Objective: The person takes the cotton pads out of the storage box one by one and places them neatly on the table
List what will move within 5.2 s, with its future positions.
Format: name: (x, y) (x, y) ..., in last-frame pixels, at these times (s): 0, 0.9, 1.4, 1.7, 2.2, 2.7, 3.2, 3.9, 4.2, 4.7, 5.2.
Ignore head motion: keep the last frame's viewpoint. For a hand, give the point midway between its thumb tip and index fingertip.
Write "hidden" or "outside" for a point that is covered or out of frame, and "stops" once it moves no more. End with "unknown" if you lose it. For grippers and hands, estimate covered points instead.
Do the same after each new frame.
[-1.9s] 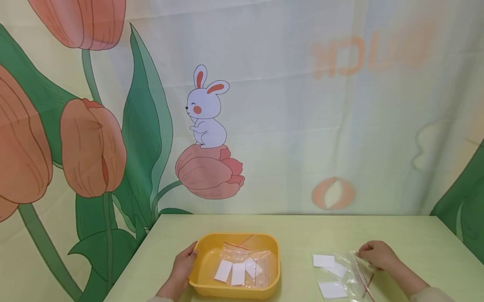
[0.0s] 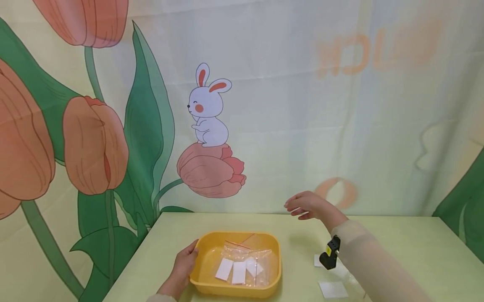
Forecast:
clear zip bag with cotton pad: (244, 272) (244, 272) (244, 272) (244, 272) (244, 272) (244, 272) (242, 272) (243, 268) (245, 265) (250, 252) (258, 241)
right hand: (275, 201) (252, 215) (244, 230) (241, 233) (240, 235) (236, 240) (237, 247) (235, 244) (235, 240) (239, 226) (245, 216)

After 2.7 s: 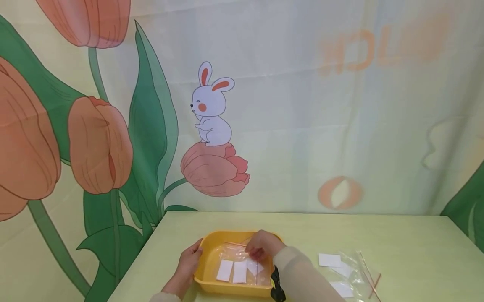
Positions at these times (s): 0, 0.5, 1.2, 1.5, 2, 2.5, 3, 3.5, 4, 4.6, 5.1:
clear zip bag with cotton pad: (245, 272) (246, 271) (247, 268) (249, 265) (254, 252) (261, 241) (276, 238) (306, 247) (325, 266) (330, 276) (331, 280)
right hand: (240, 240) (241, 246) (239, 243) (239, 239) (243, 226) (249, 215) (267, 211) (295, 220) (311, 239) (322, 250) (325, 253)

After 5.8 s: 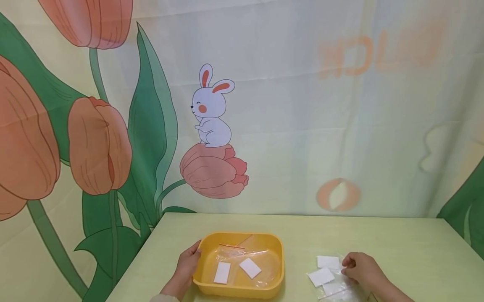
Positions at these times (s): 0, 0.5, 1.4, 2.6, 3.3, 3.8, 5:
right hand: (326, 256) (322, 244) (270, 217) (239, 232) (236, 241) (231, 243) (229, 236)

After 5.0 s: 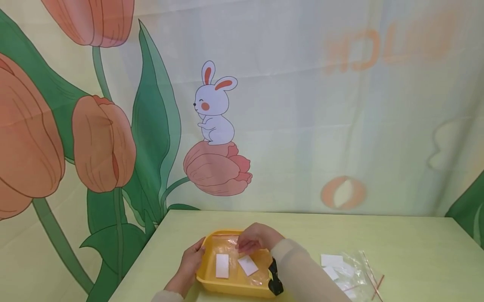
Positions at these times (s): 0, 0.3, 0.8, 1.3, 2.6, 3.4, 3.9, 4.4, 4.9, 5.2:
clear zip bag with cotton pad: (225, 256) (227, 253) (238, 239) (246, 231) (306, 237) (351, 271) (368, 278) stops
right hand: (232, 234) (233, 228) (239, 217) (249, 209) (308, 218) (352, 252) (365, 256) (365, 259) (371, 262) unknown

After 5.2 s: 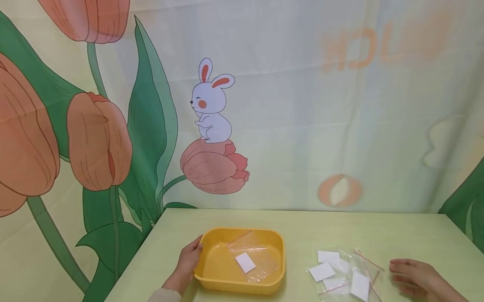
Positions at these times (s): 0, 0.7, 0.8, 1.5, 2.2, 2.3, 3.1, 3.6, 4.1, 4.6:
clear zip bag with cotton pad: (252, 256) (252, 256) (252, 256) (252, 256) (252, 256) (252, 256) (252, 256) (244, 259) stops

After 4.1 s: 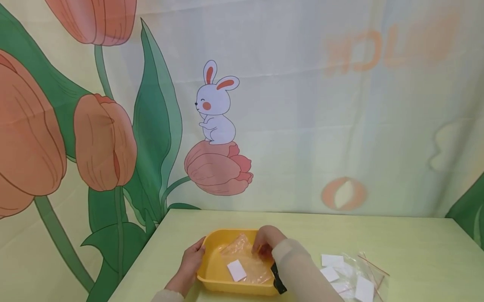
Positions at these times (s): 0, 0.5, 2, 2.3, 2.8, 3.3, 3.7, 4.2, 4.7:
clear zip bag with cotton pad: (244, 262) (245, 261) (249, 250) (251, 248) (255, 238) (279, 226) (301, 236) (318, 253) (326, 264)
right hand: (248, 242) (246, 241) (244, 225) (246, 222) (253, 213) (278, 204) (298, 213) (314, 233) (320, 243)

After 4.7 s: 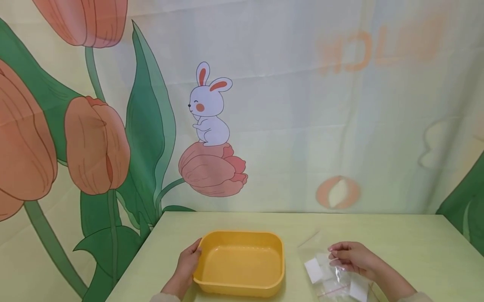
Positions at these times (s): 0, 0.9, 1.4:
clear zip bag with cotton pad: (321, 263) (327, 269) (328, 272)
right hand: (314, 242) (330, 245) (344, 248)

